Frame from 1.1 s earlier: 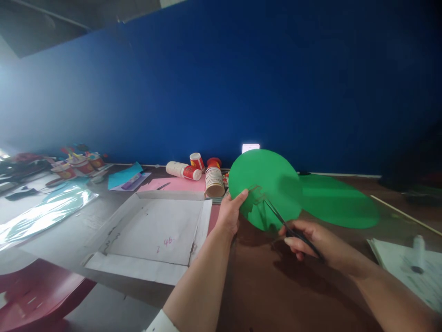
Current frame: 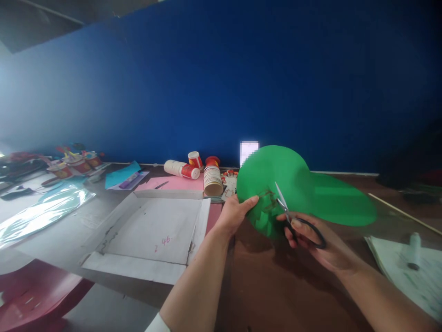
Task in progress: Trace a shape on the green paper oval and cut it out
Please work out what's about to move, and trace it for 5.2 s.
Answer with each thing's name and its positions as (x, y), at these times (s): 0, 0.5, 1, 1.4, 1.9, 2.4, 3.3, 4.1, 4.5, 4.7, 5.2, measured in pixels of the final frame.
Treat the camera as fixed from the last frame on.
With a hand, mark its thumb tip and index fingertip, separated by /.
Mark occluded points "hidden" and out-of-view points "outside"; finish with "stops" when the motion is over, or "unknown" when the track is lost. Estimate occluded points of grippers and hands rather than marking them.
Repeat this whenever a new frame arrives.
left hand: (261, 196)/(258, 192) (258, 195)/(254, 190) (257, 197)/(253, 191) (256, 196)/(253, 190) (254, 197)/(253, 194) (252, 198)/(251, 197) (251, 198)/(250, 195) (251, 198)/(250, 194) (252, 198)/(250, 196) (252, 198)/(251, 196) (265, 202)/(263, 194)
right hand: (289, 219)/(278, 220) (288, 220)/(279, 220) (277, 226)/(275, 220) (289, 218)/(279, 217) (289, 220)/(278, 222) (287, 222)/(277, 224) (282, 221)/(274, 225) (281, 221)/(273, 223) (279, 223)/(272, 224) (280, 223)/(273, 225) (280, 216)/(277, 219)

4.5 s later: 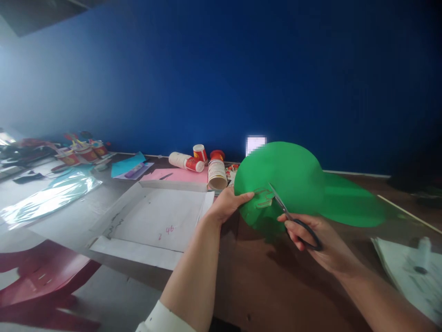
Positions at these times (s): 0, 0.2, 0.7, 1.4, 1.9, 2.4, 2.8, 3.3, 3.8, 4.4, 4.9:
green paper oval with traced outline: (278, 185) (278, 186) (282, 178) (281, 179) (284, 179) (296, 178) (299, 178) stops
left hand: (257, 193)/(255, 191) (257, 193)/(255, 191) (270, 198)/(267, 190) (274, 200)/(271, 195) (272, 199)/(268, 192) (264, 199)/(262, 188) (262, 198)/(259, 188) (260, 197)/(258, 189) stops
right hand: (284, 219)/(275, 220) (284, 219)/(276, 221) (284, 212)/(281, 215) (285, 215)/(285, 217) (286, 216)/(284, 216) (286, 222)/(285, 219) (285, 225)/(284, 223) stops

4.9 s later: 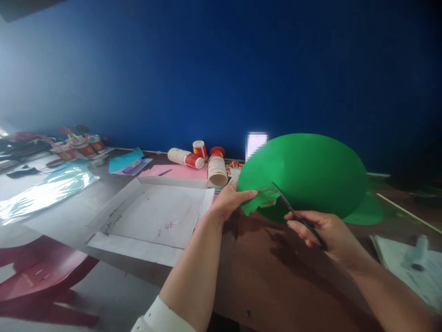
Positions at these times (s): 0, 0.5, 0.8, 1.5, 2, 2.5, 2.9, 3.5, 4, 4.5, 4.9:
green paper oval with traced outline: (302, 178) (302, 178) (315, 177) (299, 182) (301, 183) (301, 182) (303, 183) (307, 183) (313, 183) (317, 183) (317, 183)
black-handled scissors: (296, 216) (298, 212) (297, 207) (282, 216) (285, 215) (285, 215) (285, 215) (290, 215) (298, 217) stops
left hand: (260, 192)/(258, 189) (260, 183)/(260, 184) (279, 193)/(275, 193) (273, 192)/(269, 203) (276, 193)/(273, 202) (276, 192)/(273, 200) (276, 192)/(273, 200) (279, 190)/(275, 203) (280, 192)/(278, 206) stops
right hand: (286, 223)/(284, 220) (286, 216)/(285, 215) (286, 210)/(283, 209) (274, 220)/(270, 218) (276, 220)/(273, 217) (276, 220)/(273, 217) (276, 219)/(274, 219) (280, 219)/(277, 219) (287, 220)/(284, 221) stops

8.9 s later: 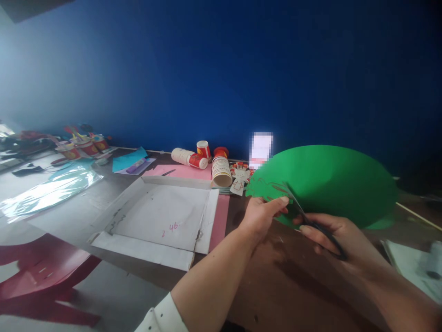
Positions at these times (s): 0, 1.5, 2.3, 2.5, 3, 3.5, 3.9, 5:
green paper oval with traced outline: (321, 187) (315, 185) (296, 174) (299, 173) stops
black-handled scissors: (308, 221) (308, 220) (288, 192) (289, 195) stops
left hand: (289, 196)/(284, 208) (276, 186)/(270, 186) (266, 174)/(261, 177) (267, 177)/(262, 178) (267, 178)/(263, 181) stops
right hand: (297, 225)/(291, 223) (296, 224)/(291, 222) (279, 194)/(275, 198) (281, 197)/(277, 201) (282, 201)/(279, 203) stops

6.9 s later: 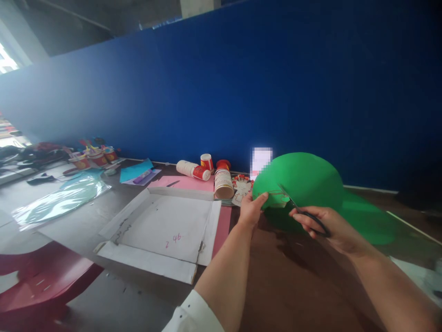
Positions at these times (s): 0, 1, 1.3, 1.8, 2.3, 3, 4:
green paper oval with traced outline: (298, 189) (291, 191) (293, 186) (290, 187) (289, 186) (284, 184) (281, 183)
left hand: (270, 192)/(267, 193) (272, 193)/(269, 194) (278, 198)/(274, 197) (272, 191)/(271, 193) (275, 194)/(274, 194) (287, 200)/(281, 195) (290, 201)/(284, 196)

